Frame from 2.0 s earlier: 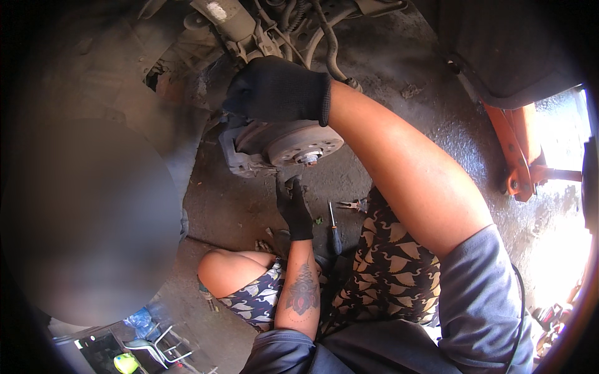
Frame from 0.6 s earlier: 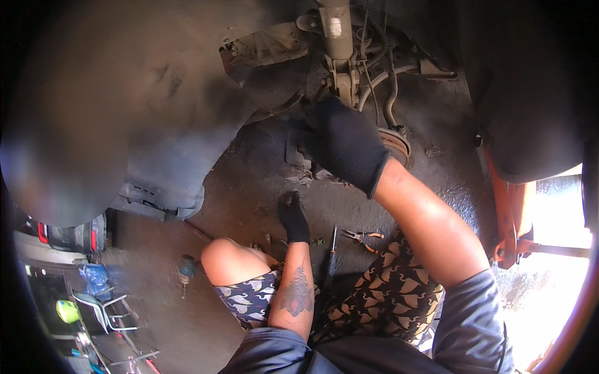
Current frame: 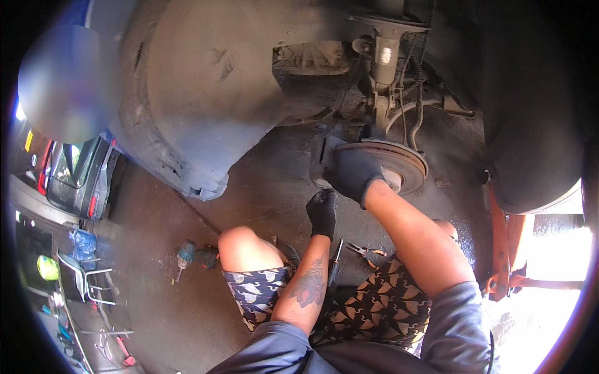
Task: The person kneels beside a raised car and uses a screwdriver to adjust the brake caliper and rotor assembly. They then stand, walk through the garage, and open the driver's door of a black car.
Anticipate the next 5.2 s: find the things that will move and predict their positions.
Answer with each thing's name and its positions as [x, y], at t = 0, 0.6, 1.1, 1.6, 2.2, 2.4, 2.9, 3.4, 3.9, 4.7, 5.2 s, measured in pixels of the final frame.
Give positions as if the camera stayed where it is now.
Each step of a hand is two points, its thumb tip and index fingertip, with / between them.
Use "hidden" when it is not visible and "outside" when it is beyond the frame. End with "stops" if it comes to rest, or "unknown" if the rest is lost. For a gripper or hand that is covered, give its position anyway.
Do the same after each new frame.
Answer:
bent wire brake spring clip: [328, 194] [328, 196] [325, 191] [327, 193] [332, 184] [333, 181] [332, 178] [337, 188] [325, 199] [328, 188] [328, 178]
left hand: [330, 192]/[331, 190] [328, 191]/[332, 190] [321, 189]/[324, 189] [326, 191]/[326, 188] [331, 188]/[327, 185] [333, 184]/[328, 182] [328, 180]/[331, 181] [334, 189]/[338, 190] [315, 190]/[318, 194] [325, 191]/[328, 192] [318, 193]/[319, 194]
right hand: [331, 172]/[339, 166] [339, 177]/[342, 171] [335, 195]/[348, 195] [335, 199]/[337, 192] [335, 195]/[336, 195] [334, 196]/[335, 194] [332, 196]/[333, 194] [333, 204]/[337, 199] [333, 210]/[332, 207] [334, 192]/[335, 192] [336, 193]/[339, 196]

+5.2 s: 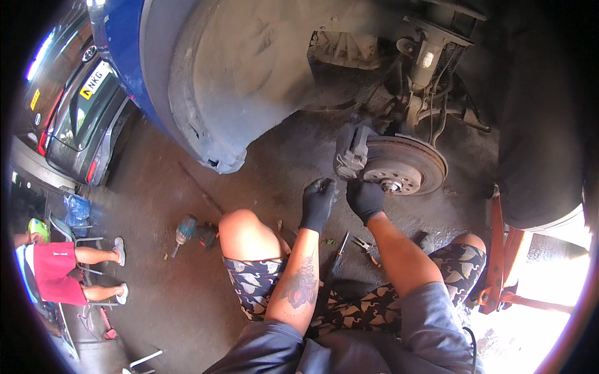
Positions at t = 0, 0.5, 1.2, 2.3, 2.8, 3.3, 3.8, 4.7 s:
bent wire brake spring clip: [344, 169] [341, 170] [343, 173] [336, 172] [307, 191] [309, 178] [318, 184] [338, 177]
left hand: [334, 183]/[334, 184] [346, 181]/[347, 183] [326, 155]/[321, 162] [312, 160]/[316, 169] [302, 177]/[307, 184] [308, 158]/[316, 161] [314, 153]/[328, 166] [344, 181]/[349, 183]
right hand: [350, 186]/[353, 190] [351, 188]/[353, 189] [357, 189]/[353, 190] [360, 178]/[353, 181] [345, 185]/[338, 186] [329, 204]/[325, 208] [321, 226]/[307, 206] [318, 215]/[321, 206]

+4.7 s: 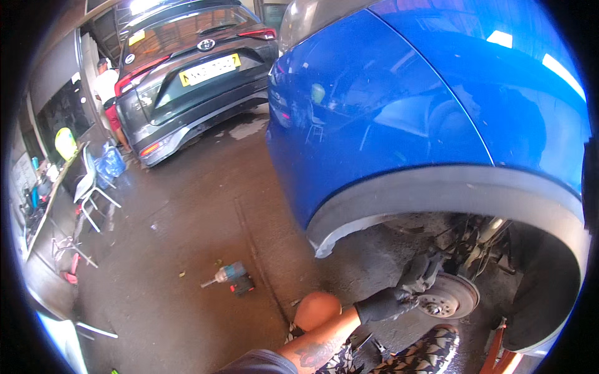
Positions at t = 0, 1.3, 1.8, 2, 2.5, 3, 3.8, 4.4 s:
left hand: [417, 302]/[416, 303] [399, 320]/[401, 313] [121, 331]/[136, 336] [86, 366]/[105, 372] [71, 299]/[84, 306] [42, 289]/[51, 289] [50, 190]/[55, 190] [89, 140]/[92, 146]
right hand: [400, 324]/[398, 317] [384, 321]/[386, 315] [272, 229]/[276, 221] [195, 173]/[198, 176] [207, 218]/[210, 227] [106, 181]/[109, 186] [124, 185]/[125, 189] [110, 147]/[113, 148]

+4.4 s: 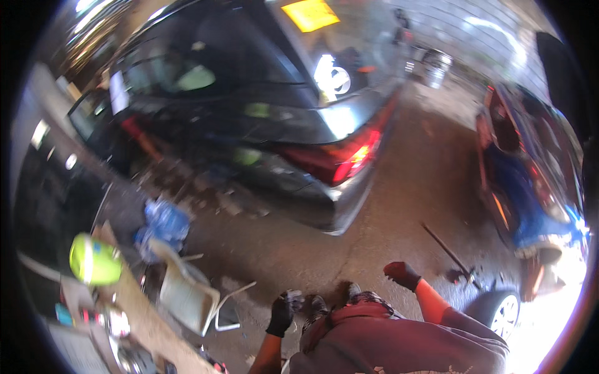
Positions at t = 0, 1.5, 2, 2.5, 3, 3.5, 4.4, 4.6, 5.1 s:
bent wire brake spring clip: hidden [458, 100] [433, 70] [414, 50] [400, 37] hidden hidden hidden hidden
left hand: [288, 293]/[296, 292] [459, 97]/[458, 103] [449, 78]/[449, 83] [420, 49]/[419, 52] [397, 36]/[397, 37] [362, 30]/[361, 33] [332, 22]/[332, 25] [326, 23]/[327, 27] [323, 25]/[324, 28]
right hand: [389, 276]/[386, 272] [479, 197]/[477, 199] [479, 116]/[478, 118] [452, 85]/[452, 86] [426, 62]/[426, 63] [367, 24]/[365, 25] outside outside outside

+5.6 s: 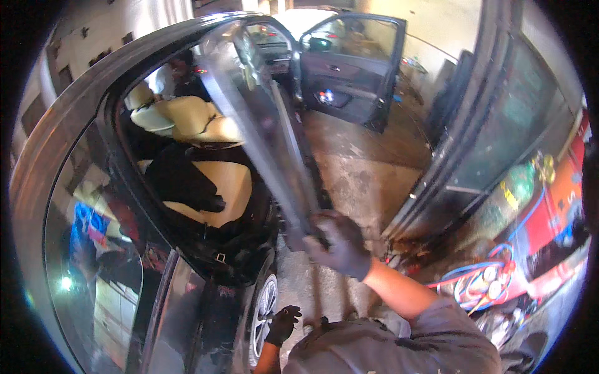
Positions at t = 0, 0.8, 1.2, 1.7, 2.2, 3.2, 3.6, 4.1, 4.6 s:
black car rear door: [270, 140] [234, 162] [200, 149] [200, 149] hidden hidden hidden hidden hidden
left hand: [289, 309]/[298, 309] [301, 286]/[308, 286] [350, 191]/[357, 200] [368, 116]/[376, 123] [412, 112]/[415, 114] [418, 81]/[418, 84] [411, 77]/[411, 77] [384, 61]/[384, 62] [361, 54]/[360, 54]
right hand: [308, 237]/[312, 220] [282, 221]/[282, 190] [381, 196]/[381, 190] [379, 140]/[376, 139] [421, 121]/[421, 123] [431, 93]/[431, 95] [416, 75]/[416, 77] [385, 58]/[384, 59] [360, 48]/[359, 50]

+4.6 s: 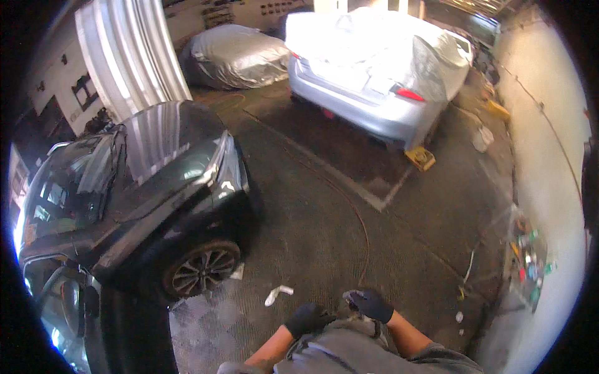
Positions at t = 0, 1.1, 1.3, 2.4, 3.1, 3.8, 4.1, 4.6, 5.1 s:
bent wire brake spring clip: hidden [260, 98] [252, 87] [259, 55] [301, 47] [326, 37] [338, 36] [348, 33] [362, 31]
left hand: [325, 323]/[329, 318] [259, 103]/[260, 106] [249, 93]/[250, 95] [256, 57]/[256, 58] [298, 45]/[299, 47] [323, 37]/[323, 38] [335, 36]/[335, 38] [348, 32]/[348, 33] [360, 31]/[360, 32]
right hand: [350, 297]/[344, 298] [267, 90]/[265, 93] [256, 82]/[254, 84] [263, 53]/[263, 55] [302, 48]/[303, 50] [327, 36]/[328, 37] [340, 35]/[340, 36] [352, 31]/[352, 32] [363, 31]/[364, 32]

